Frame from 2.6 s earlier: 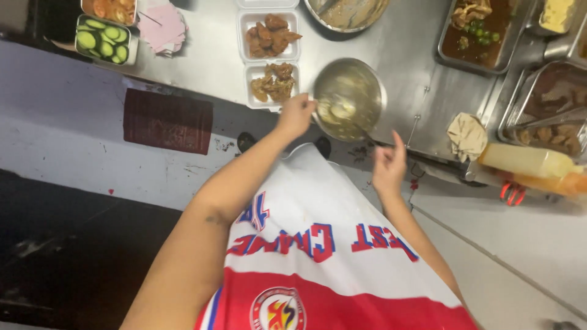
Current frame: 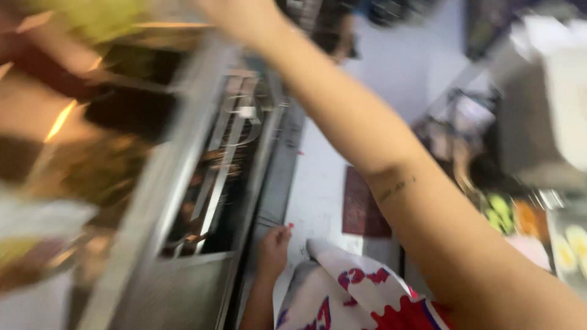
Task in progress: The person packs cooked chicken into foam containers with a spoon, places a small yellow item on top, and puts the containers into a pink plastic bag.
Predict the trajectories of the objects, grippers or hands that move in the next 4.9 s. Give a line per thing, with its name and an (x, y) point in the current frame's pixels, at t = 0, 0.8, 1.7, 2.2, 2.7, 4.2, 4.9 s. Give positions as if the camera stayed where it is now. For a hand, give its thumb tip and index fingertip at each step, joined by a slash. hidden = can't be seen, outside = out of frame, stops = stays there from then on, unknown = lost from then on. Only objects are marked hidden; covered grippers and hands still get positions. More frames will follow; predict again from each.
left hand: (289, 230)/(290, 229) (457, 290)/(448, 284) (453, 316)/(440, 317) outside/(445, 325) outside outside (456, 301)/(449, 294)

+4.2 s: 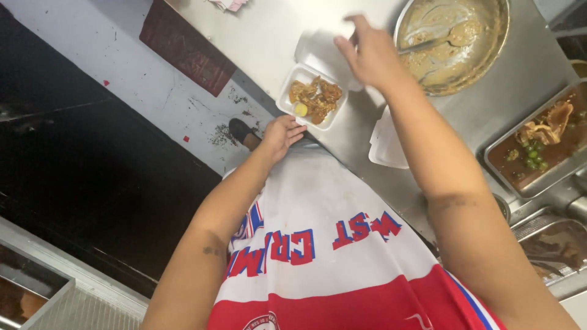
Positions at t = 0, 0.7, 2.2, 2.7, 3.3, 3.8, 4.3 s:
pink plastic bag: hidden hidden hidden hidden outside (265, 278) (311, 224)
left hand: (293, 124)/(299, 117) (259, 106)/(258, 103) unknown
right hand: (337, 43)/(342, 27) (347, 145)/(355, 137) unknown

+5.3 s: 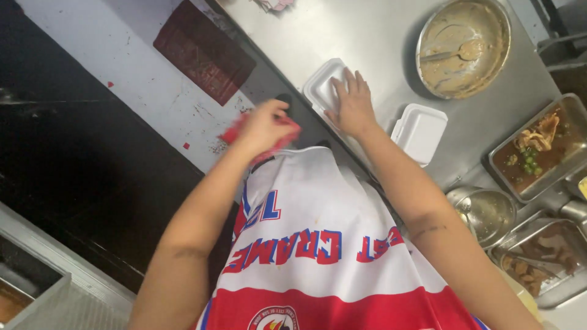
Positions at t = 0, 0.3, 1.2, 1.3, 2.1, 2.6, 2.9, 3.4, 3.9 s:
foam container of golden chicken: (328, 88) (347, 85) (348, 82) (348, 74) (353, 81) (355, 97) (354, 108) (336, 106) (338, 79)
pink plastic bag: (261, 133) (316, 132) (309, 108) (306, 101) (312, 104) (307, 88) (318, 48) (355, 65) (356, 63)
left hand: (293, 131)/(287, 107) (330, 106)/(330, 100) (323, 82)/(323, 90) (318, 77)/(311, 76) (292, 119)/(282, 114) (278, 110)/(271, 83) (301, 77)/(291, 44) (320, 93)/(321, 64) (317, 97)/(316, 62)
right hand: (326, 111)/(334, 80) (339, 102)/(368, 75) (336, 110)/(349, 88) (335, 95)/(346, 84) (356, 103)/(353, 88) (362, 88)/(376, 78) (354, 119)/(364, 121) (347, 126)/(349, 117) (350, 81)/(347, 92)

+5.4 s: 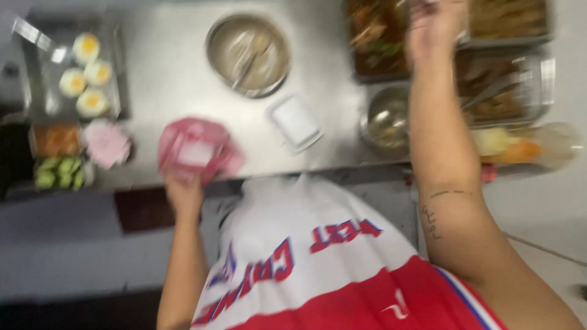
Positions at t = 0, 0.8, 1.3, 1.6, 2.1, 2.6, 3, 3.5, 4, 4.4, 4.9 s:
foam container of reddish chicken: (294, 123) (282, 123) (294, 140) (287, 137) (292, 138) stops
pink plastic bag: hidden hidden hidden hidden hidden outside outside (349, 240) (281, 204) (241, 210) (240, 200)
left hand: (196, 174)/(170, 166) (250, 165)/(251, 160) (244, 134)/(270, 137) (246, 136)/(267, 137) (251, 160)/(246, 157) (301, 164)/(297, 158) (338, 193)/(339, 184) (310, 218)/(300, 219) (236, 202)/(238, 206) (216, 203)/(216, 201) (234, 194)/(233, 199)

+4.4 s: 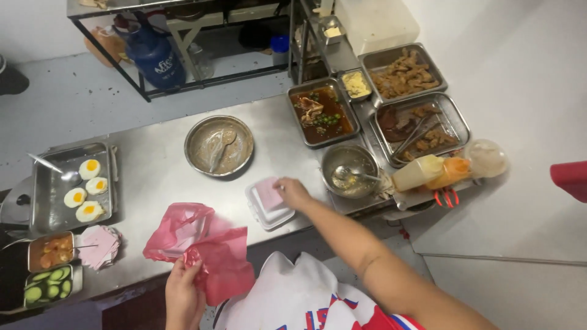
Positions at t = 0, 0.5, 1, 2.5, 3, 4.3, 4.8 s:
foam container of reddish chicken: (271, 203) (271, 203) (271, 203) (271, 203) (280, 199) (233, 224) (226, 222)
pink plastic bag: (223, 264) (190, 266) (81, 315) (214, 230) (230, 210) (209, 209) (177, 213)
pink order slip: (269, 192) (275, 198) (275, 198) (275, 198) (283, 201) hidden (227, 221)
left hand: (198, 261)/(199, 258) (213, 246)/(212, 251) (180, 239)/(188, 250) (222, 275)/(217, 262) (237, 254)/(219, 242) (229, 251)/(212, 234) (216, 252)/(209, 223)
right hand: (279, 187)/(276, 186) (231, 231)/(231, 222) (204, 247)/(207, 247) (268, 222)/(261, 211) (285, 203)/(297, 196) (232, 234)/(248, 223) (239, 209)/(244, 186)

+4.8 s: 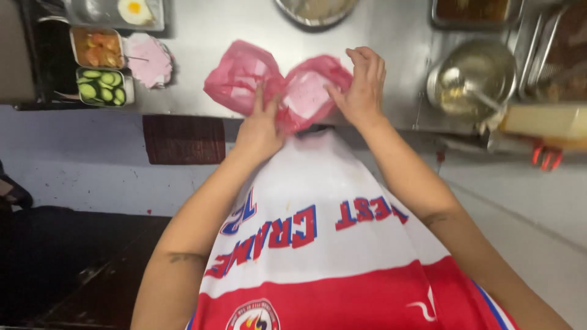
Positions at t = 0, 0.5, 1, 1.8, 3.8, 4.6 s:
foam container of golden chicken: (244, 81) (244, 81) (252, 79) (126, 177) hidden hidden
foam container of reddish chicken: (309, 93) (316, 83) (317, 95) (173, 176) hidden hidden
pink plastic bag: (242, 78) (242, 78) (251, 77) (139, 169) outside outside
pink plastic bag: (312, 92) (322, 80) (318, 94) (80, 230) outside outside
left hand: (286, 123)/(286, 85) (292, 106)/(297, 80) (259, 95)/(264, 75) (98, 205)/(92, 187) outside outside
right hand: (326, 81)/(344, 52) (307, 112)/(310, 62) (333, 103)/(324, 81) (147, 191)/(120, 182) outside outside

